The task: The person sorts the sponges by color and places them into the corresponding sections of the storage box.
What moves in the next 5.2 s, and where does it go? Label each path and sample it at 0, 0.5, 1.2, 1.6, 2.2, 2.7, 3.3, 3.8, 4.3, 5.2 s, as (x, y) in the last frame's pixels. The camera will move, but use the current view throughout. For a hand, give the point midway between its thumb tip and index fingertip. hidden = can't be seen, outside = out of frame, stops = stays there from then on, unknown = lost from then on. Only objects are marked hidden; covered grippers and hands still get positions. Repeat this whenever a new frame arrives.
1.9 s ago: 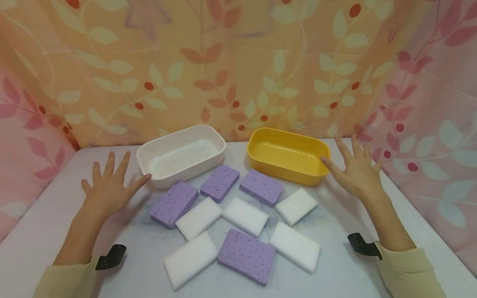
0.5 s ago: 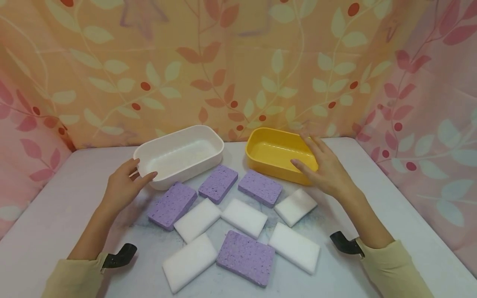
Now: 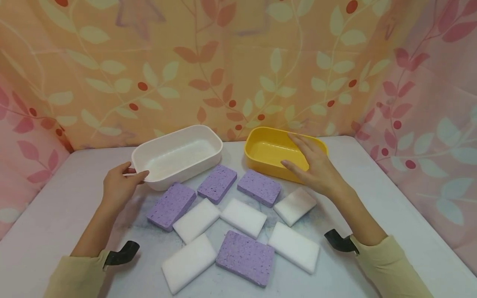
purple sponge: (259, 187) (259, 187) (259, 187) (259, 187) (259, 187) (259, 187) (257, 187) (257, 186) (254, 183) (249, 172)
right hand: (286, 149) (277, 152) (267, 157) (260, 164) (254, 170) (254, 180) (258, 188) (257, 186) (255, 184) (251, 172)

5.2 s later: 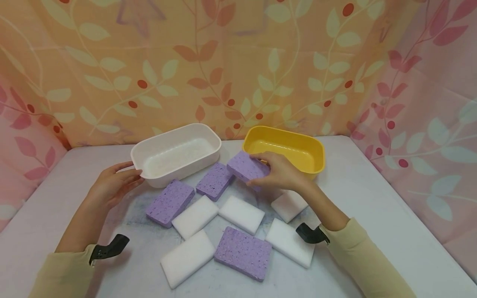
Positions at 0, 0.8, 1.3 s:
purple sponge: (247, 170) (236, 159) (227, 153)
right hand: (249, 170) (237, 160) (227, 153)

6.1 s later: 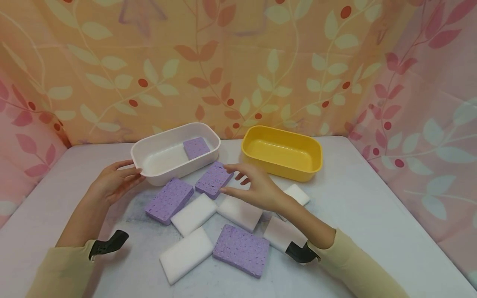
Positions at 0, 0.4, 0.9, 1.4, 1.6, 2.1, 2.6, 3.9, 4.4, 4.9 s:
purple sponge: (241, 250) (241, 250) (241, 250) (241, 250) (241, 250) (241, 250) (240, 250) (237, 240) (231, 225) (226, 211)
right hand: (222, 180) (225, 195) (223, 213) (222, 231) (222, 235) (222, 245) (223, 249) (223, 231) (219, 216) (215, 202)

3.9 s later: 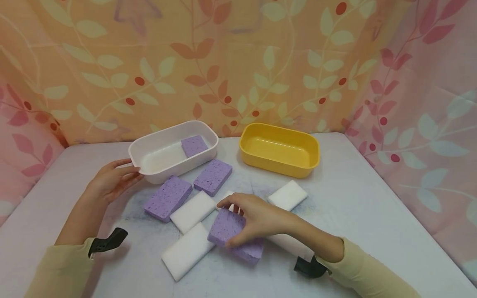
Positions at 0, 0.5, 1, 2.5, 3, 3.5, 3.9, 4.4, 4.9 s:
purple sponge: (236, 236) (230, 221) (225, 208) (207, 171) (199, 163) (191, 154) (184, 150) (173, 145) (167, 144)
right hand: (222, 227) (218, 212) (213, 199) (197, 161) (189, 151) (182, 145) (175, 145) (166, 139) (156, 135)

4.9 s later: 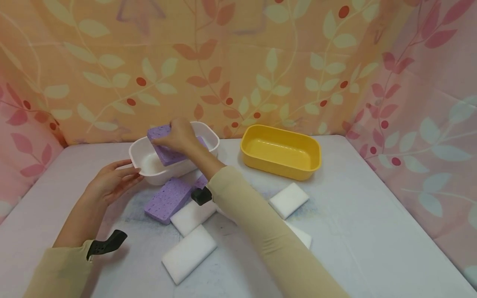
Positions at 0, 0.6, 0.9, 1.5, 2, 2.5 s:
purple sponge: (168, 145) (160, 161) stops
right hand: (157, 136) (154, 131) (153, 132) (162, 134) (172, 137) unknown

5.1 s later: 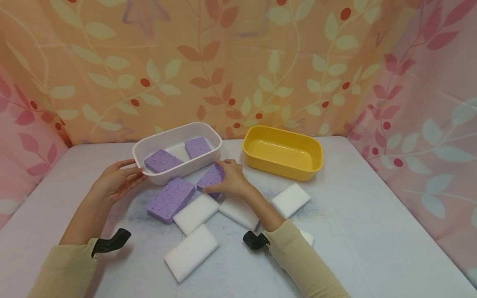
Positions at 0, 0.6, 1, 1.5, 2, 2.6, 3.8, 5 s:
purple sponge: (212, 180) (213, 179) (213, 179) (212, 177) (211, 175) (210, 171) (208, 160) (202, 145)
right hand: (208, 175) (209, 177) (210, 175) (210, 171) (209, 169) (207, 166) (206, 156) (200, 142)

